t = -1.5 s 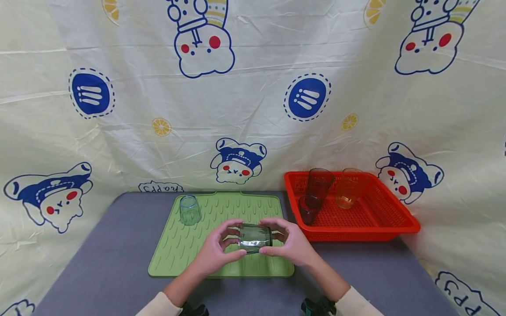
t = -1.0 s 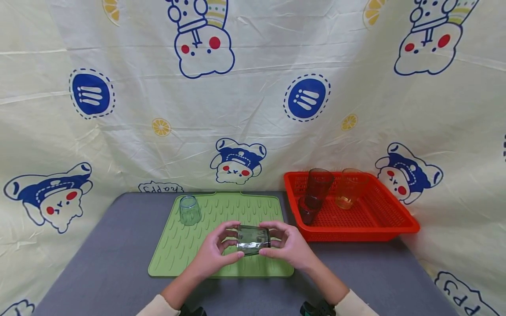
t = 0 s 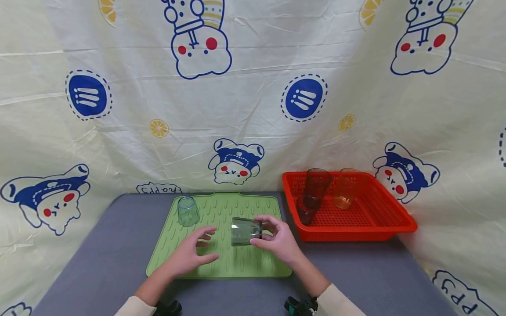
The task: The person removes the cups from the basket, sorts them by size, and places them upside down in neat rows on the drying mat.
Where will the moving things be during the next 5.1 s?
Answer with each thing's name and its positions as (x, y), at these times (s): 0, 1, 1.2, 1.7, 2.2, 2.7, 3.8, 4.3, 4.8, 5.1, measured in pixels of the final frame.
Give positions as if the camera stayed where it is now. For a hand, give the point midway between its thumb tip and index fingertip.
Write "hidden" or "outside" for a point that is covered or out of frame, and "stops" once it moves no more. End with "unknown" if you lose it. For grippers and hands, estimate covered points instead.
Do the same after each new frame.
short dark green glass cup: (246, 232) (236, 221) (235, 219) (232, 212) (230, 209) (227, 205) (224, 204) (223, 207) stops
left hand: (228, 240) (191, 247) (187, 249) (180, 251) stops
right hand: (260, 229) (250, 218) (249, 215) (246, 208) (244, 204) (239, 199) (232, 196) (231, 199) stops

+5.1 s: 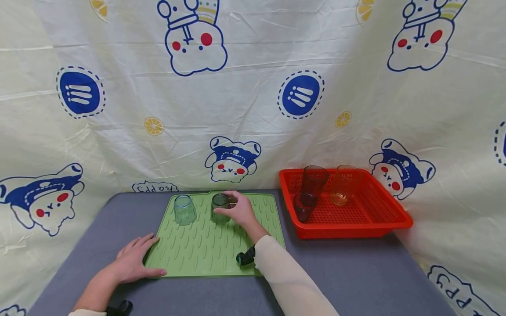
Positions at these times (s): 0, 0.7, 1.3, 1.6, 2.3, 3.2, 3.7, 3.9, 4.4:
right hand: (228, 200) (228, 201) (229, 203) (233, 202) (245, 209) (268, 232) (284, 235) (293, 232) (311, 218)

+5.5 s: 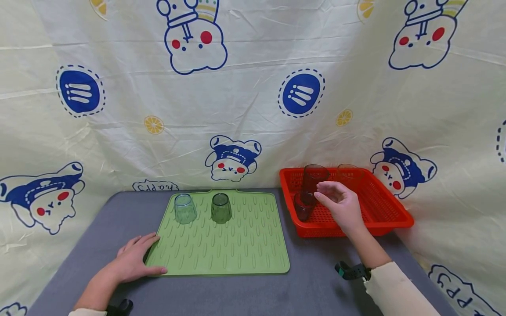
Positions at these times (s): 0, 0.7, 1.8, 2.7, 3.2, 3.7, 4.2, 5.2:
right hand: (325, 187) (321, 186) (318, 197) (315, 200) (313, 201) (312, 202) (314, 201) (314, 195)

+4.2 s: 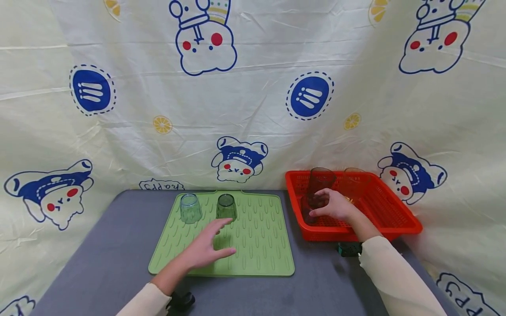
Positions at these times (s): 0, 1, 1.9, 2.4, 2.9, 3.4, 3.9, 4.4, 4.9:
short dark green glass cup: (311, 208) (314, 204) (304, 208) (293, 217) (282, 229) (276, 234) (273, 237) stops
left hand: (243, 231) (251, 229) (255, 227) (260, 228) (264, 230) (267, 231) (269, 232) stops
right hand: (320, 204) (321, 198) (311, 207) (299, 216) (287, 226) (279, 233) (275, 236) stops

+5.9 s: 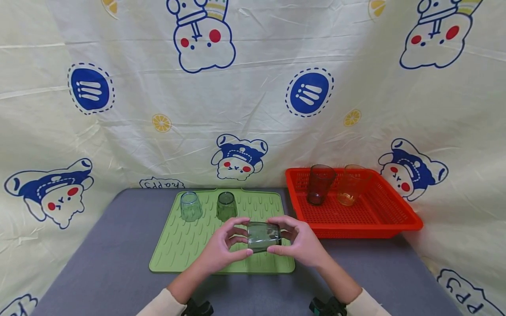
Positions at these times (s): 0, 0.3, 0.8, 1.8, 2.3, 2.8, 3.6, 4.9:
short dark green glass cup: (263, 236) (262, 235) (260, 227) (256, 209) (256, 203) (258, 199) (260, 199) (262, 200)
left hand: (261, 234) (260, 233) (251, 229) (214, 231) (193, 236) (184, 244) (179, 246) (178, 247)
right hand: (275, 233) (275, 232) (272, 223) (268, 204) (266, 196) (267, 192) stops

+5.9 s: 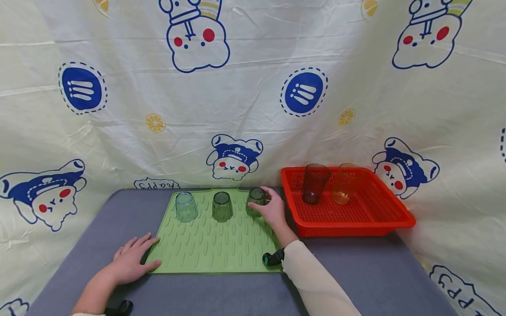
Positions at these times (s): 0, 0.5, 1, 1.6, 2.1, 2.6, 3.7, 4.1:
right hand: (264, 194) (264, 195) (264, 195) (266, 198) (270, 204) (272, 214) (291, 235) (310, 224)

